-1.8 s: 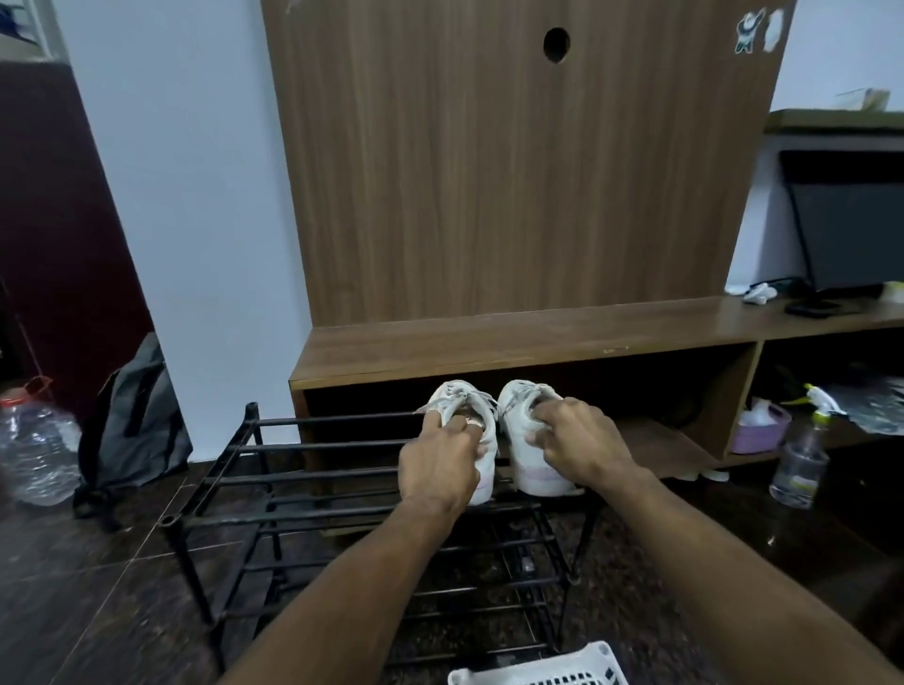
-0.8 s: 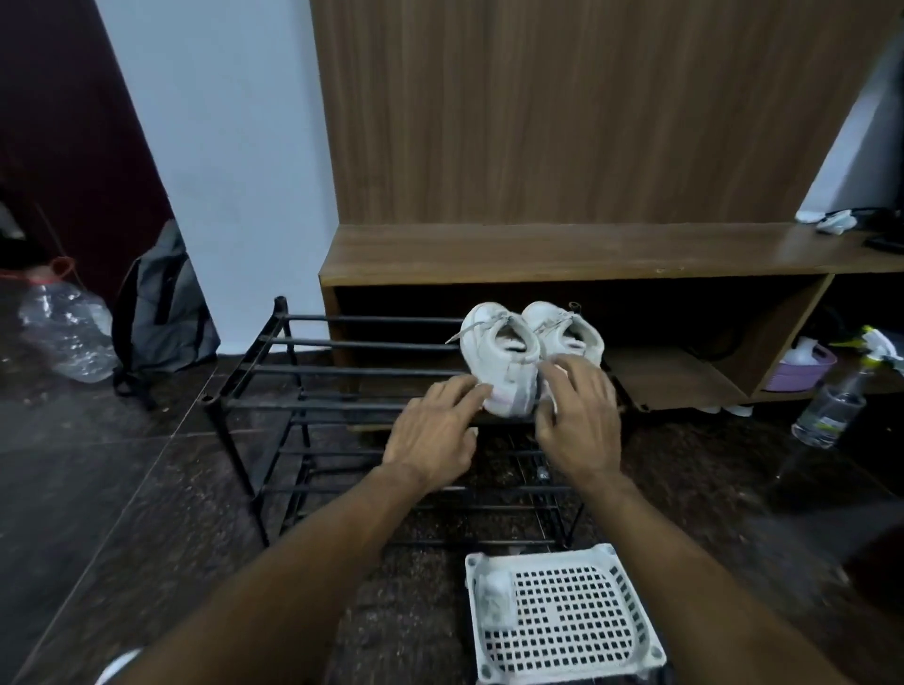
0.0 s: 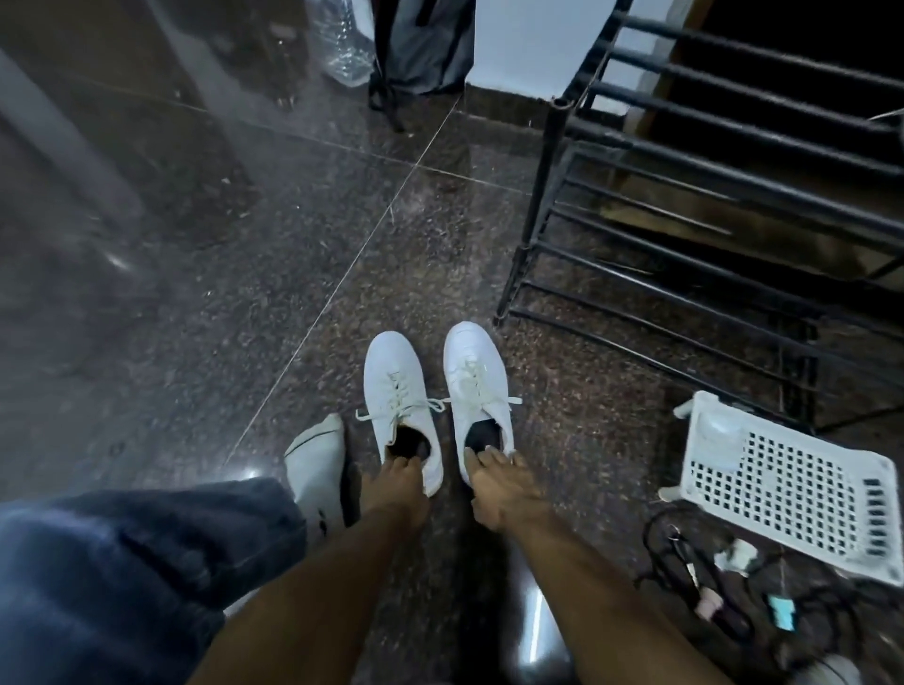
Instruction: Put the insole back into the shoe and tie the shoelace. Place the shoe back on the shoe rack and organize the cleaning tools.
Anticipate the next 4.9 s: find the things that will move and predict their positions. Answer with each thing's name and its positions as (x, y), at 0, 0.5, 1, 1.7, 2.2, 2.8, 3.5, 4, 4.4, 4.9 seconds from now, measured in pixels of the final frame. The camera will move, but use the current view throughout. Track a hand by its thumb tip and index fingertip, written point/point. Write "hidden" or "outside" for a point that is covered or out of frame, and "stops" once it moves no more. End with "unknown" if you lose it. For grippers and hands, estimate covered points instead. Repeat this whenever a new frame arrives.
white sneaker with beige heel stripe: (400, 407) (420, 422) (570, 452) (829, 1) (742, 68) (764, 48) (727, 107) stops
white sneaker with beige heel stripe: (477, 395) (486, 418) (711, 457) outside (853, 90) (882, 82) (870, 132) stops
black shoelace: (685, 572) (685, 572) (685, 572) (685, 572) (685, 572) (685, 572) (685, 572) (672, 583) (680, 594) (761, 611)
left hand: (417, 485)/(417, 461) (458, 459)/(453, 435) (580, 425)/(584, 408) (804, 59)/(811, 62) (719, 99)/(732, 95) (719, 147)/(785, 41) (643, 578)/(659, 577) (630, 561)/(636, 562) (646, 583)/(683, 562) (715, 599)/(723, 604)
right hand: (480, 497)/(472, 443) (514, 468)/(503, 448) (715, 416)/(669, 386) outside (865, 127)/(856, 83) (882, 200)/(895, 107) (728, 598)/(723, 599) (676, 602)/(678, 574) (681, 606)/(688, 605) (787, 609)/(777, 606)

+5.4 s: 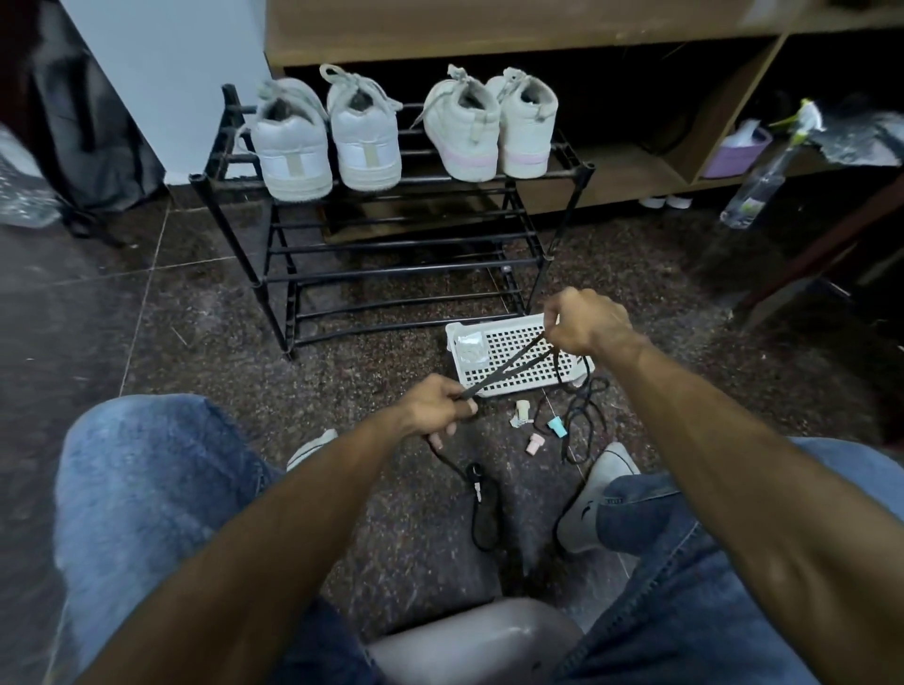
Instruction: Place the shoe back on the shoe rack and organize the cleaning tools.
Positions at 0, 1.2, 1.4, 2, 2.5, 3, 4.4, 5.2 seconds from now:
black shoelace: (501, 373) (491, 276) (492, 238) (497, 172) (497, 173) (480, 289) (459, 264) (484, 303)
left hand: (473, 408)/(470, 412) (508, 233)/(515, 226) (500, 190)/(510, 185) (474, 156)/(479, 135) (525, 248)/(526, 252) (456, 307)/(456, 304) (389, 257)/(394, 228) (470, 340)/(482, 340)
right hand: (557, 326)/(547, 326) (479, 314)/(478, 299) (473, 267)/(474, 279) (485, 145)/(487, 148) (525, 19)/(528, 34) (621, 231)/(621, 230) (482, 292)/(482, 287) (508, 266)/(509, 270)

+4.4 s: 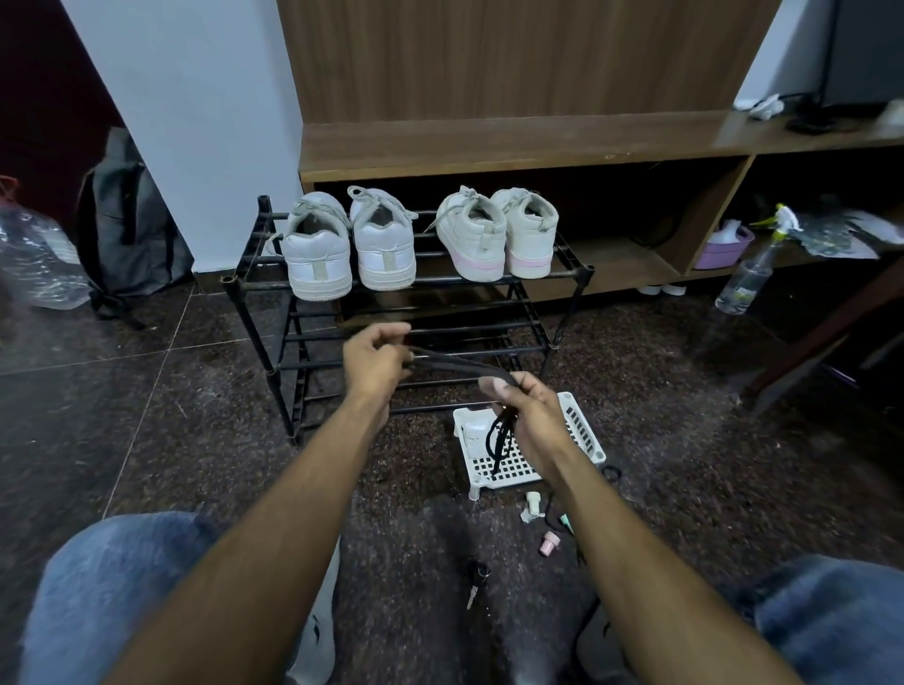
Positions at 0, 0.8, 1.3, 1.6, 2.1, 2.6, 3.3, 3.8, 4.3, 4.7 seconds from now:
black shoelace: (473, 370) (498, 406) (501, 438) (542, 428) (550, 418) (561, 432) stops
black shoelace: (609, 476) (609, 476) (609, 476) (609, 476) (609, 476) (609, 476) (576, 471) (570, 468) (552, 430) (581, 428)
left hand: (404, 356)/(410, 329) (481, 437)/(493, 436) (490, 473)/(489, 469) (475, 461)/(470, 453) (468, 460)/(468, 459) (463, 467)/(458, 466) (458, 537)/(466, 530) (488, 503)/(494, 494) (552, 487)/(561, 485) (517, 495)/(520, 486)
right hand: (493, 389)/(494, 385) (518, 363)/(518, 368) (495, 450)/(504, 422) (537, 430)/(544, 406) (557, 443)/(551, 425) (582, 471)/(585, 470) (580, 521)/(596, 534) (597, 445)/(584, 450) (575, 396)/(569, 408) (636, 378)/(619, 381)

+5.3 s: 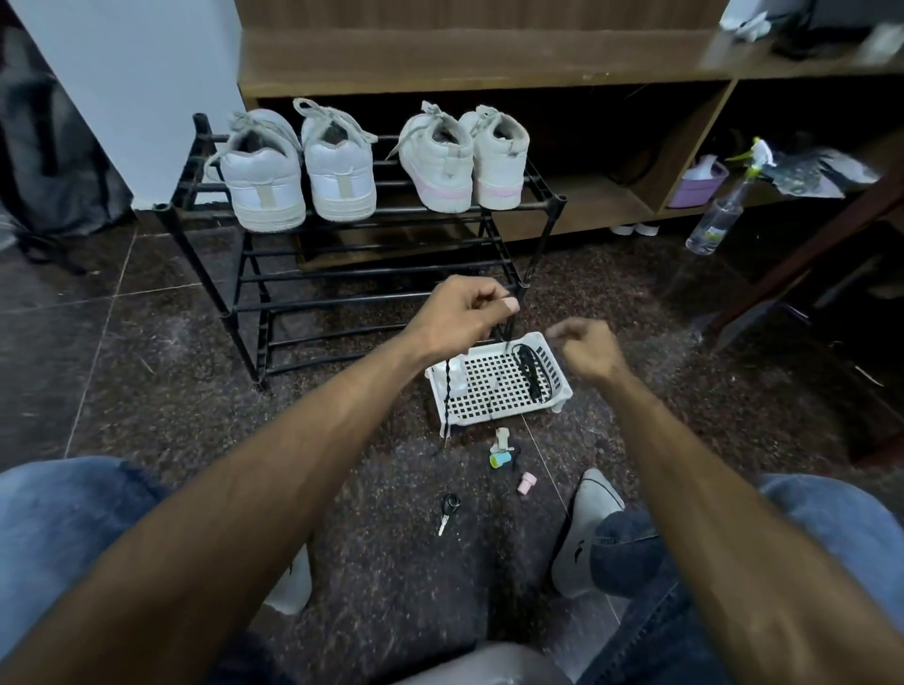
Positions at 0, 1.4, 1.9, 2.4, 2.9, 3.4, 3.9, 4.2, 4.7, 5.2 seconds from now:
black shoelace: (501, 328) (458, 255) (459, 284) (418, 357) (452, 340) (433, 331) (433, 343) (443, 347) (451, 357) (440, 401)
left hand: (513, 302)/(507, 318) (444, 228)/(446, 211) (461, 266)/(465, 228) (416, 367)/(422, 363) (428, 314)/(436, 291) (437, 291)/(441, 267) (398, 366)/(401, 356) (419, 387)/(432, 362) (451, 387)/(454, 399) (442, 407)/(448, 417)
right hand: (564, 354)/(542, 343) (462, 257)/(464, 250) (461, 235)/(461, 232) (585, 246)/(589, 235) (537, 375)/(538, 366) (407, 352)/(406, 348) (451, 314)/(453, 311) (458, 309)/(457, 312) (468, 329)/(448, 331) (442, 396)/(438, 410)

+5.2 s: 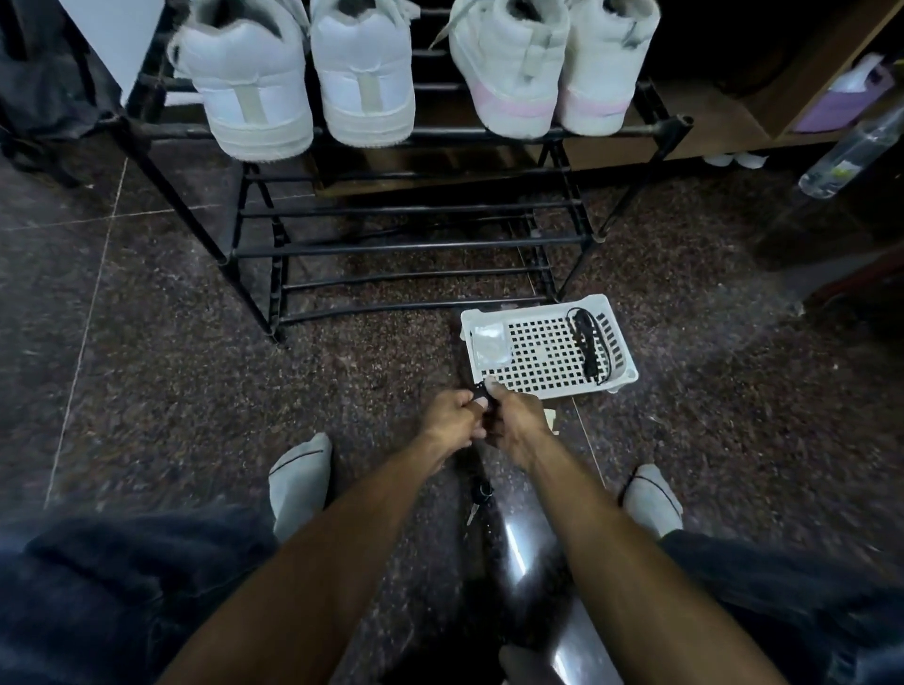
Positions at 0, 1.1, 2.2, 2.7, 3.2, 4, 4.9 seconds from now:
black shoelace: (482, 395) (549, 330) stops
key with black head: (479, 496) (479, 496) (488, 488) (494, 493) (517, 400) (498, 388) (502, 390)
left hand: (483, 399)/(489, 411) (478, 376)/(475, 379) (483, 492)/(482, 466) (489, 505)/(490, 493) (516, 402)/(518, 383) (480, 385)/(478, 380) (474, 392)/(472, 390)
right hand: (483, 384)/(477, 400) (554, 361)/(552, 353) (536, 438)/(542, 429) (532, 453)/(537, 457) (524, 379)/(499, 388) (499, 389)/(489, 380) (528, 383)/(523, 384)

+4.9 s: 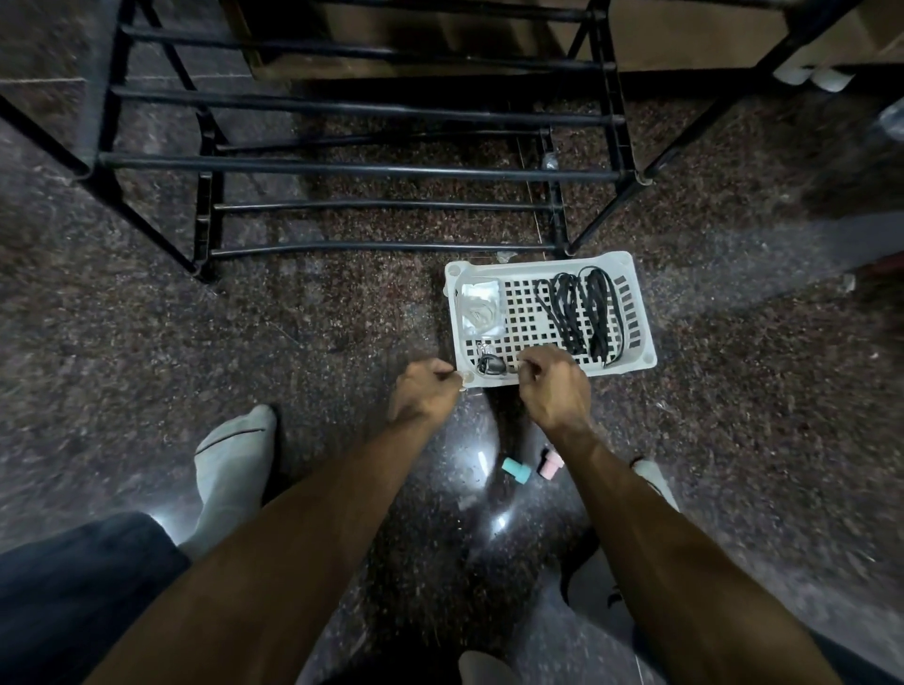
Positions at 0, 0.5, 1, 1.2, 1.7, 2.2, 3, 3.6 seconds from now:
small teal bottle: (516, 469) (518, 471) (517, 451) (526, 418) (522, 344) stops
small pink bottle: (551, 463) (557, 464) (551, 441) (554, 404) (545, 343) (543, 348) (543, 348) hidden
small cream bottle: (543, 405) (543, 405) (543, 405) (543, 405) (543, 405) (543, 405) (557, 351) (530, 323)
left hand: (457, 370)/(455, 366) (503, 470)/(520, 438) (512, 455)/(514, 436) (519, 427)/(527, 406) (522, 349)/(517, 335) (510, 353)/(513, 313) (466, 347)/(457, 348) (471, 347)/(462, 338)
right hand: (525, 364)/(519, 362) (545, 460)/(558, 449) (545, 446)/(555, 428) (545, 410)/(553, 399) (545, 343)/(548, 344) (570, 375)/(572, 368) (555, 357)/(561, 346) (534, 332)/(533, 307)

